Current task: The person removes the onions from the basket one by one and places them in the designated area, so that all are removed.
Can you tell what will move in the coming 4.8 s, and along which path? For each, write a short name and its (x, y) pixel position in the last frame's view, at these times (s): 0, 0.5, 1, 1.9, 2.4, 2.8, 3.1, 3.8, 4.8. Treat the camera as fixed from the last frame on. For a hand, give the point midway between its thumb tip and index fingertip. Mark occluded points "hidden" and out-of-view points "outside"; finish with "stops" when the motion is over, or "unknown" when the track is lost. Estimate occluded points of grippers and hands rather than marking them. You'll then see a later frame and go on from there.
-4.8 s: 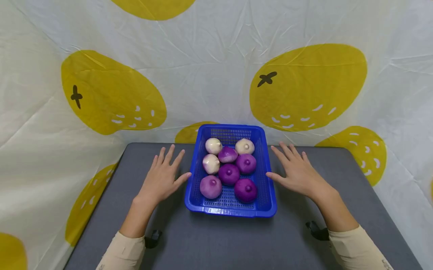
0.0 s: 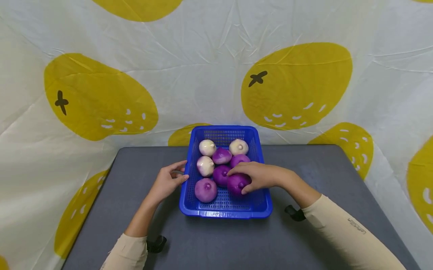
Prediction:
dark purple onion: (238, 184) (246, 167) (264, 159) (278, 149) (273, 151) stops
right hand: (239, 186) (249, 169) (267, 159) (284, 145) (278, 146) stops

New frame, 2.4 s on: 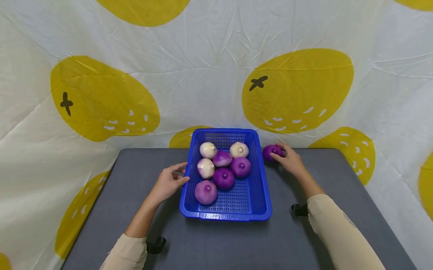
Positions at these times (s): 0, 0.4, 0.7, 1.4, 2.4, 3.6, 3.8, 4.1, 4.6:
right hand: (278, 149) (277, 150) (277, 151) (278, 152) (278, 150) (262, 145) (257, 147) (244, 151) (223, 161)

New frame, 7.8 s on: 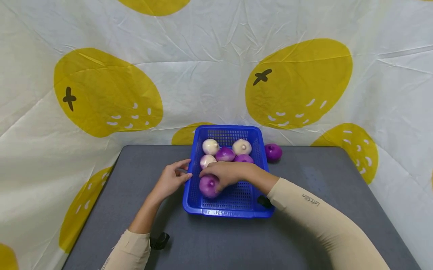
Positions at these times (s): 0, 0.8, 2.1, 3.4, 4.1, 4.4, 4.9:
light purple onion: (210, 186) (224, 171) (278, 146) (295, 152) stops
right hand: (210, 186) (225, 171) (283, 144) (302, 148) stops

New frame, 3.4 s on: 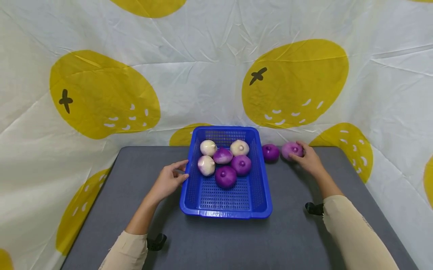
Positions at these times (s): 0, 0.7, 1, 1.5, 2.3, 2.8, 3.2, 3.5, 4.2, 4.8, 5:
right hand: (299, 148) (298, 149) (299, 149) (299, 149) (300, 149) (302, 145) (298, 141) (288, 139) (261, 140) (240, 151) (236, 157)

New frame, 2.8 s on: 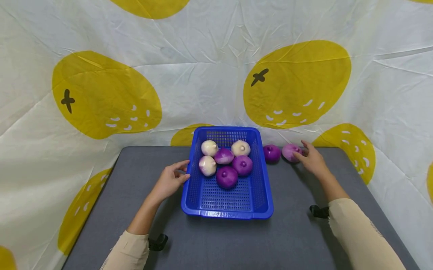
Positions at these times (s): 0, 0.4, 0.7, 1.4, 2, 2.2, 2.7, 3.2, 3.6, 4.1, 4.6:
right hand: (303, 146) (300, 142) (289, 139) (263, 141) (241, 152) (237, 158) (228, 170) (227, 171) (227, 174) (227, 179) (224, 183)

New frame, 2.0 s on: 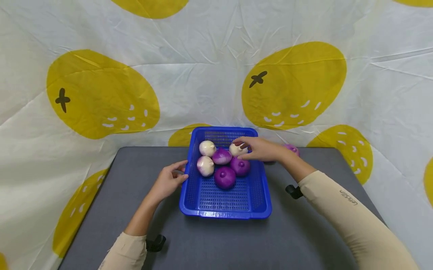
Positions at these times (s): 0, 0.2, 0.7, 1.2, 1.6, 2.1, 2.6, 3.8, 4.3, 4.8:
dark purple onion: (225, 178) (225, 178) (225, 178) (225, 178) (225, 178) (225, 180) (223, 182) (230, 167) (257, 154) (285, 150)
right hand: (239, 152) (235, 158) (226, 170) (225, 171) (225, 174) (225, 179) (222, 183) (228, 169) (255, 154) (285, 145)

